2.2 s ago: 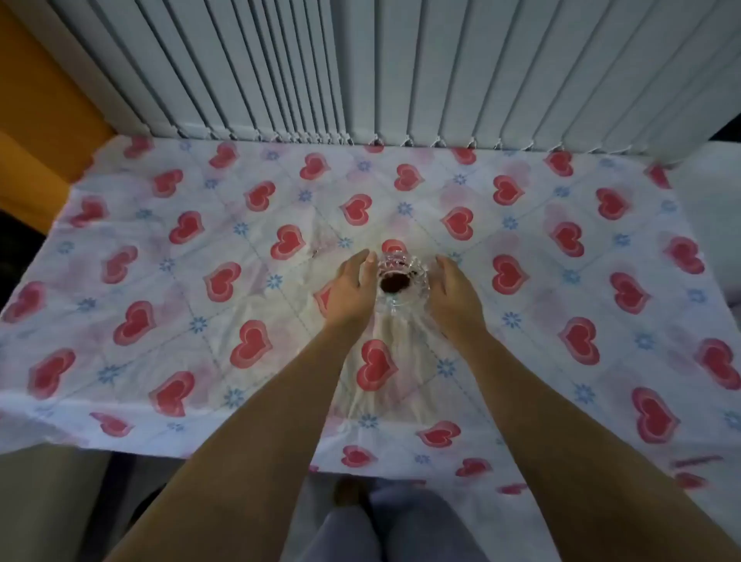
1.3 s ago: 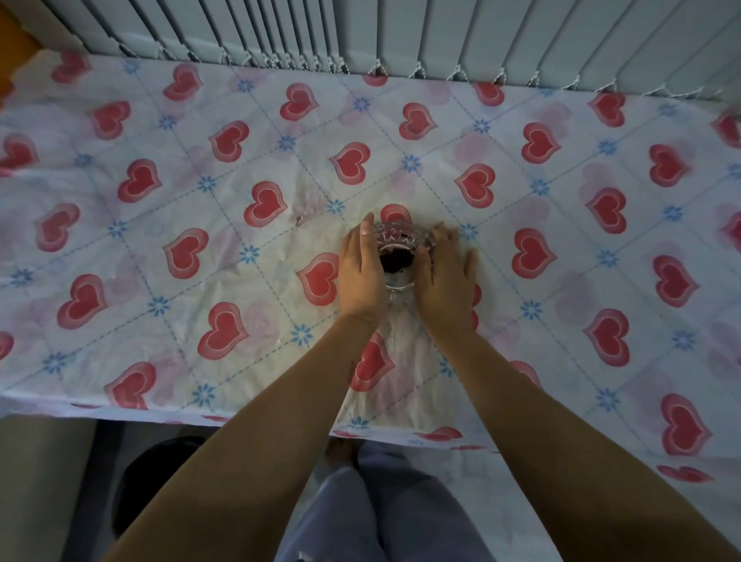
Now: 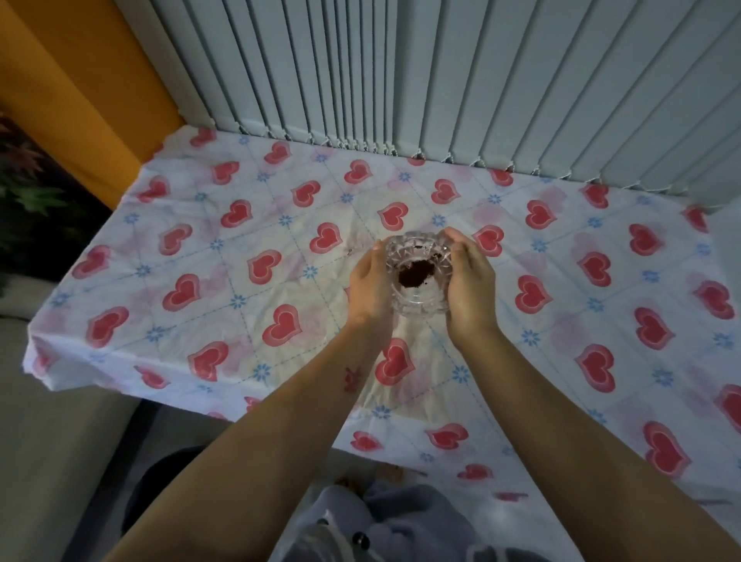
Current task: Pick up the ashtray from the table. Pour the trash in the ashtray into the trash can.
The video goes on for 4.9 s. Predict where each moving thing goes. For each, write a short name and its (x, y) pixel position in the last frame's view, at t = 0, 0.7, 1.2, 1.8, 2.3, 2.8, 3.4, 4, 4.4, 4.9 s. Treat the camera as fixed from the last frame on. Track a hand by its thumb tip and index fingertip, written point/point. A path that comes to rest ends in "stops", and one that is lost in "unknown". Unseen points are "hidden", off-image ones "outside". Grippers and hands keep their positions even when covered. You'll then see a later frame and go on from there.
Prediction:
clear cut-glass ashtray: (418, 272) (241, 333) (26, 518) (96, 536) (167, 515) (192, 491) (195, 489) (198, 487) (204, 481) (207, 482)
left hand: (386, 241)/(399, 245) (185, 329)/(209, 313) outside outside/(49, 552) (141, 556)/(137, 556) (129, 557)/(134, 546) (128, 547)/(114, 540) stops
right hand: (455, 247)/(442, 232) (271, 305)/(272, 289) (43, 475)/(36, 462) (96, 504)/(95, 498) (163, 492)/(158, 490) (191, 471)/(186, 468) (180, 478)/(178, 470) (184, 474)/(182, 468) (197, 464)/(196, 457) (197, 468)/(195, 460)

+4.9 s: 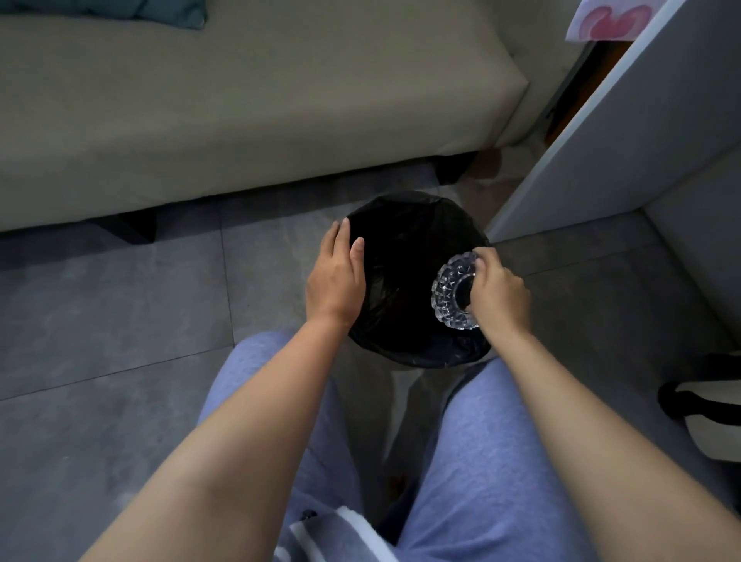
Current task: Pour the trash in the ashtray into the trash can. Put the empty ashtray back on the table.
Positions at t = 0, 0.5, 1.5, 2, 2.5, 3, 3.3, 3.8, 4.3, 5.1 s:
clear cut-glass ashtray: (461, 291) (456, 277) (455, 249) outside hidden hidden hidden hidden hidden hidden
left hand: (355, 238)/(343, 218) (343, 255)/(323, 235) (416, 200)/(440, 204) unknown
right hand: (482, 262)/(477, 254) (492, 256)/(478, 246) (499, 223)/(479, 222) outside unknown

